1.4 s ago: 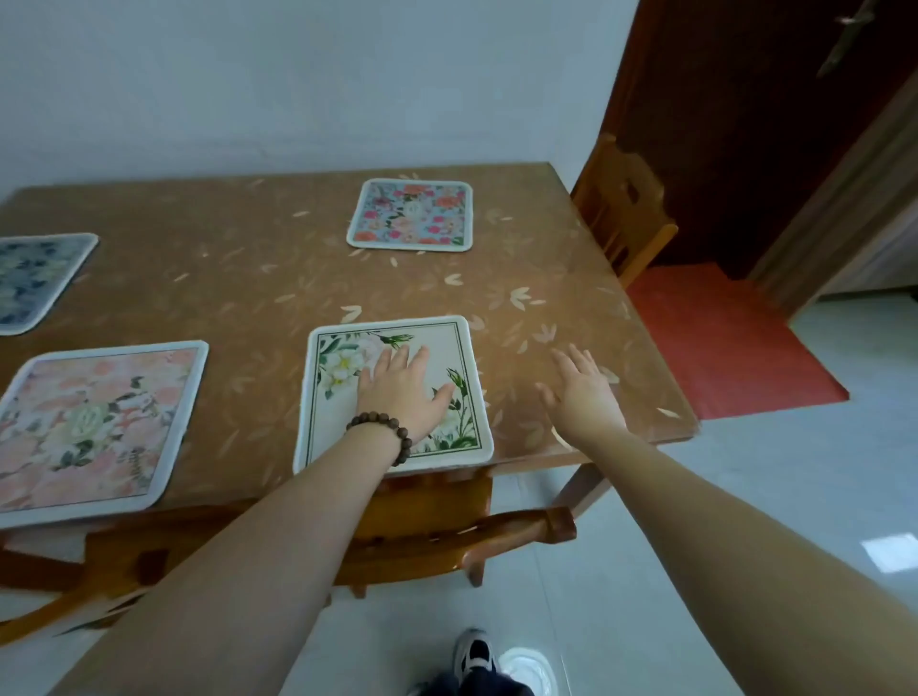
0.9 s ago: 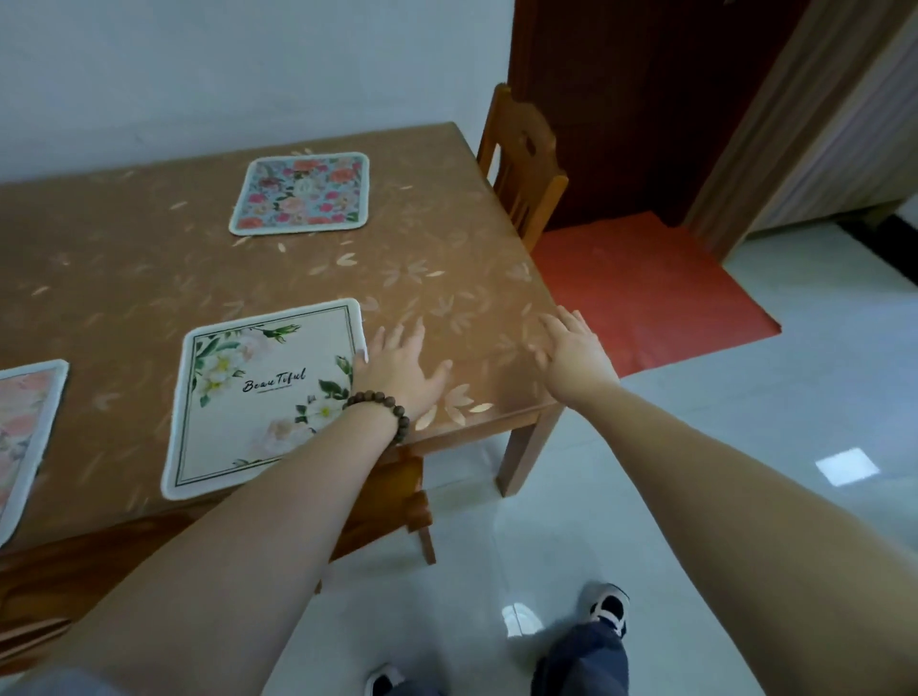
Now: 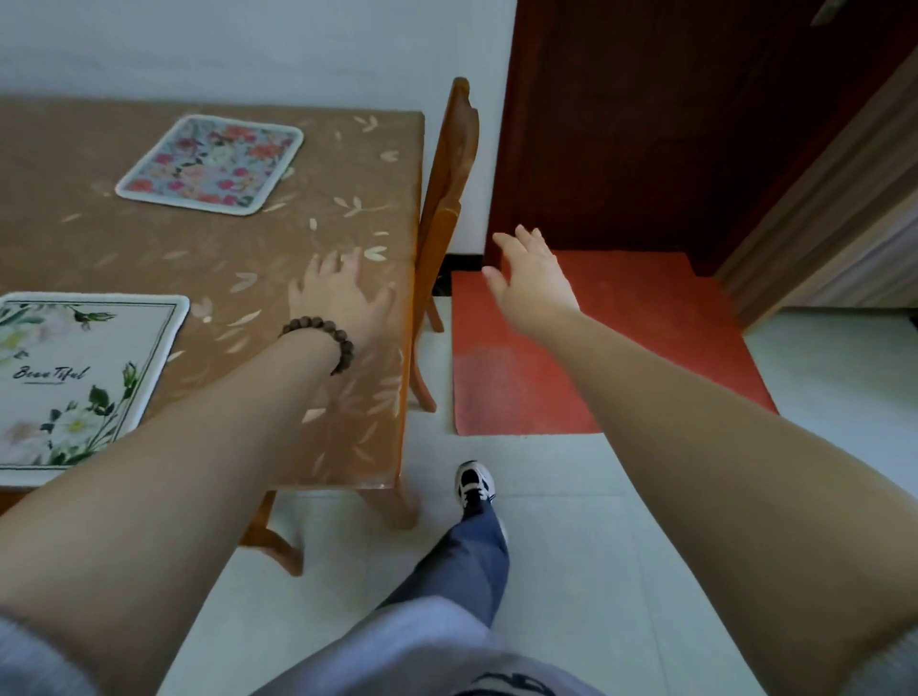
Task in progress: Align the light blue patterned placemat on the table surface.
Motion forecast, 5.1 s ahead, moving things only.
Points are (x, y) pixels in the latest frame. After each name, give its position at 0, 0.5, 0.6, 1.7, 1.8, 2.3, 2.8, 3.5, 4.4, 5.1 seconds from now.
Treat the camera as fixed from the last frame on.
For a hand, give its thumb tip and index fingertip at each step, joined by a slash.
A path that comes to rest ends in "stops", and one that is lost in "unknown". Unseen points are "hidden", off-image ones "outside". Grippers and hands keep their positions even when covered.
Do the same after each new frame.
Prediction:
light blue floral placemat: (212, 165) (212, 165) (212, 165) (212, 165) (212, 165) (219, 167) (217, 171) (271, 169) (284, 192) (306, 216)
left hand: (392, 281)/(356, 245) (366, 150)/(329, 143) (354, 135)/(318, 128) (317, 145)/(278, 158) (310, 145)/(270, 159) (300, 162)/(258, 160) (285, 158)/(267, 157) (290, 199)/(276, 189) (322, 182)/(278, 202) (352, 200)/(307, 231)
right hand: (491, 262)/(501, 228) (440, 102)/(439, 84) (423, 93)/(421, 77) (327, 110)/(308, 107) (319, 111)/(300, 108) (304, 153)/(273, 139) (296, 145)/(277, 147) (326, 186)/(314, 187) (316, 154)/(296, 142) (346, 172)/(320, 165)

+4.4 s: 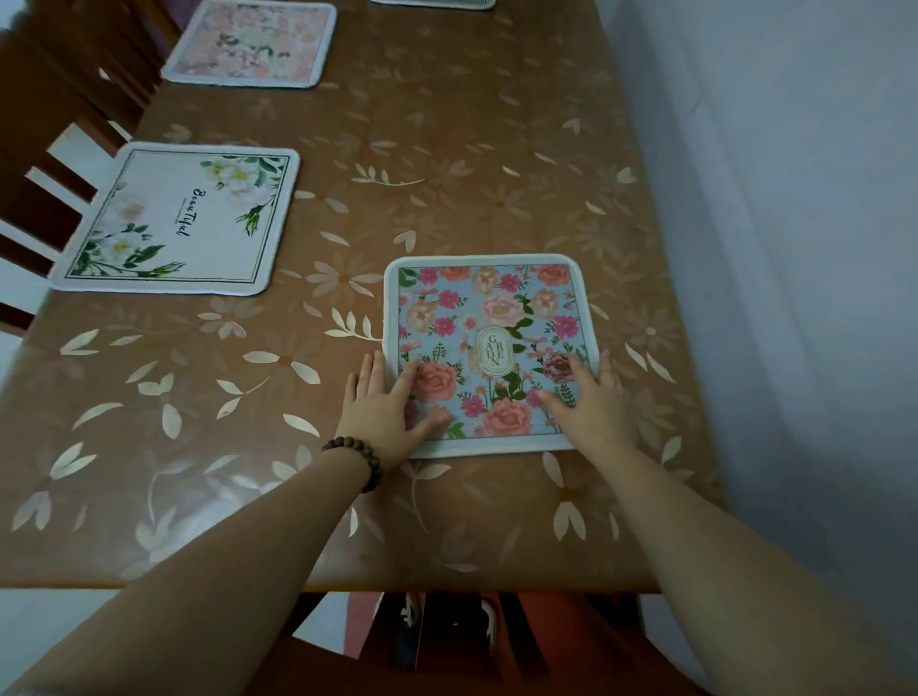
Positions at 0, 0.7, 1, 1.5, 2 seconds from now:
light blue floral placemat: (491, 350) (436, 388) (440, 417) (444, 448) (440, 449)
left hand: (446, 411)/(413, 354) (385, 469)/(353, 403) (375, 505)/(351, 433) (371, 555)/(349, 473) (367, 543)/(342, 467)
right hand: (540, 387)/(575, 351) (486, 445)/(517, 397) (486, 492)/(520, 437) (488, 527)/(526, 469) (493, 530)/(526, 473)

